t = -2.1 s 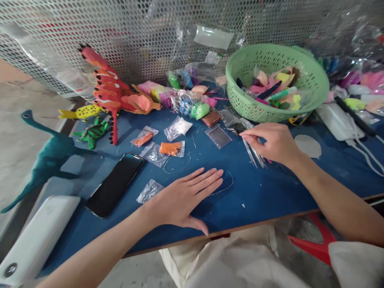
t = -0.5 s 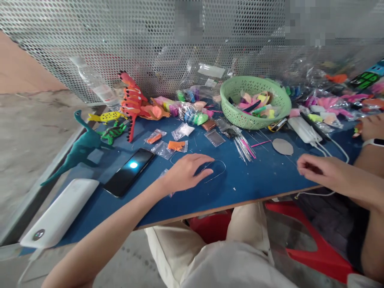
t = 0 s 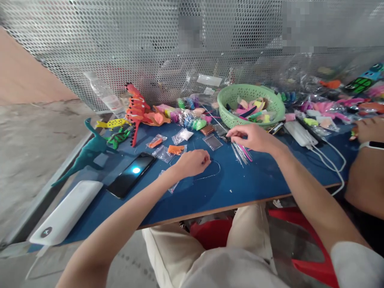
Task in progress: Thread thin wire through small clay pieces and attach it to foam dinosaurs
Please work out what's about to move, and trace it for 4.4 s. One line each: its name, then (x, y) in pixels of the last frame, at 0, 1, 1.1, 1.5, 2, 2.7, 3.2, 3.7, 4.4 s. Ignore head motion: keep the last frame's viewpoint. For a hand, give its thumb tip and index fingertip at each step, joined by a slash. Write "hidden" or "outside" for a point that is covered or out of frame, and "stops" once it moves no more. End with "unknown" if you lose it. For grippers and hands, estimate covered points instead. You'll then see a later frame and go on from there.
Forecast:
curved thin wire loop: (218, 169) (204, 150) (204, 150) (195, 143) (196, 139) (194, 139) (198, 137) (203, 143) (207, 149)
straight thin wire piece: (216, 122) (214, 139) (214, 139) (214, 141) (214, 142) (214, 142) (219, 132) (210, 139) (208, 143)
left hand: (210, 161)/(208, 162) (196, 141)/(202, 140) (196, 141)/(201, 140) (183, 135)/(190, 135) (174, 132)/(182, 131) (170, 130)/(177, 128) (177, 132)/(183, 130) (191, 141)/(197, 141) unknown
right hand: (233, 140)/(229, 138) (219, 140)/(217, 143) (219, 140)/(218, 143) (220, 144)/(219, 145) (219, 146)/(218, 147) (220, 146)/(219, 146) (225, 135)/(222, 136) (217, 143)/(214, 141) (216, 143)/(215, 143)

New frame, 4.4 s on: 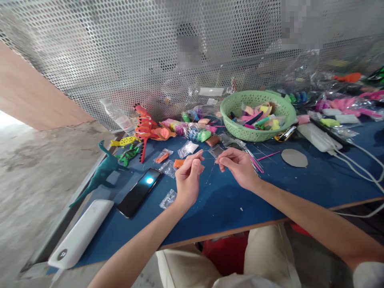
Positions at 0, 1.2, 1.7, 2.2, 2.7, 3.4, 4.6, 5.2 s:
straight thin wire piece: (212, 159) (215, 162) (215, 166) (217, 166) (217, 166) (217, 168) (216, 164) (213, 163)
right hand: (219, 160)/(220, 159) (220, 165)/(216, 163) (221, 167)/(217, 168) (223, 168)/(219, 168) (223, 167)/(220, 167) (227, 167)/(223, 168) (226, 160)/(219, 164) (221, 160)/(217, 164)

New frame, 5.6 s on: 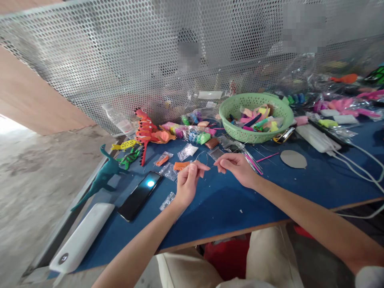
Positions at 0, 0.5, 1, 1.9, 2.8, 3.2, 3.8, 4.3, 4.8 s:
curved thin wire loop: (208, 159) (207, 160) (209, 163) (209, 162) (209, 163) (209, 162) (209, 160) (211, 160) (212, 167)
straight thin wire piece: (212, 166) (209, 174) (212, 178) (212, 175) (210, 177) (213, 173) (210, 166) (213, 164) (213, 161)
left hand: (194, 165)/(208, 171) (192, 167)/(206, 181) (193, 169)/(206, 185) (191, 167)/(201, 184) (193, 166)/(202, 184) (188, 162)/(196, 180) (193, 162)/(203, 174) (196, 161)/(204, 166) (197, 161)/(202, 166)
right hand: (220, 163)/(215, 166) (220, 170)/(211, 175) (223, 171)/(219, 177) (226, 166)/(223, 173) (220, 174)/(214, 177) (225, 165)/(220, 169) (220, 162)/(216, 159) (218, 162)/(217, 162) (220, 160)/(219, 162)

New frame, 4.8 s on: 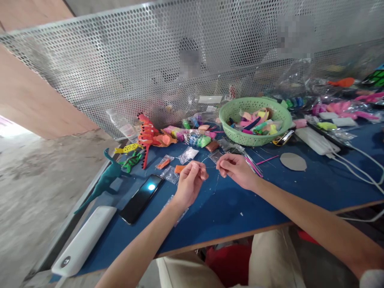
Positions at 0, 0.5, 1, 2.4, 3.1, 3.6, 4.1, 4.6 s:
curved thin wire loop: (212, 170) (212, 174) (213, 179) (214, 184) (217, 195) (220, 209) (222, 212) (216, 193)
straight thin wire piece: (213, 164) (211, 164) (211, 173) (213, 176) (216, 184) (219, 198) (220, 201) (214, 187)
left hand: (198, 164)/(202, 169) (199, 169)/(200, 175) (201, 177)/(201, 182) (200, 178)/(200, 185) (204, 189)/(202, 192) (206, 202)/(203, 201) (207, 209)/(204, 205) (200, 185)/(201, 193)
right hand: (220, 163)/(219, 165) (220, 166)/(220, 168) (223, 174)/(223, 175) (226, 178)/(224, 178) (227, 185)/(227, 184) (229, 196)/(229, 194) (229, 199)/(229, 196) (227, 190)/(225, 185)

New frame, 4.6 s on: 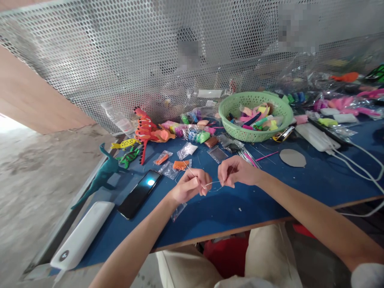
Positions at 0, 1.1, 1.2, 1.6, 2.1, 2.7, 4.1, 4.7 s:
curved thin wire loop: (215, 190) (209, 173) (209, 173) (214, 170) stops
straight thin wire piece: (212, 182) (214, 160) (221, 151) (221, 150) (214, 189) (207, 182) (208, 190) (204, 187)
left hand: (198, 180)/(199, 189) (203, 161)/(202, 154) (201, 161)/(196, 152) (212, 168)/(217, 157) (209, 165)/(219, 169) (212, 171)/(213, 175) (211, 171)/(215, 176) (200, 163)/(202, 168)
right hand: (226, 185)/(224, 181) (221, 156)/(221, 158) (224, 152)/(224, 154) (226, 149)/(227, 153) (217, 163)/(217, 163) (221, 171)/(214, 167) (218, 167)/(214, 168) (221, 159)/(216, 161)

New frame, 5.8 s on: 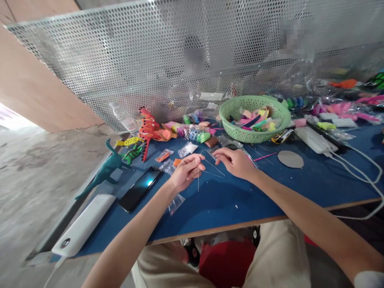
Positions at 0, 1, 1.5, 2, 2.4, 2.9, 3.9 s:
straight thin wire piece: (199, 176) (200, 159) (200, 153) (198, 150) (198, 150) (201, 155) (207, 165)
small clear plastic bag: (176, 204) (164, 160) (167, 157) stops
left hand: (200, 159)/(203, 160) (170, 166)/(169, 161) (200, 158)/(203, 156) (193, 159)/(194, 155) (193, 158)/(196, 154) (194, 156)/(202, 147) (205, 169)/(206, 169)
right hand: (220, 156)/(214, 156) (226, 148)/(221, 149) (222, 153)/(218, 154) (224, 155)/(221, 158) (214, 166)/(214, 172) (208, 170)/(207, 173) (211, 169)/(216, 180)

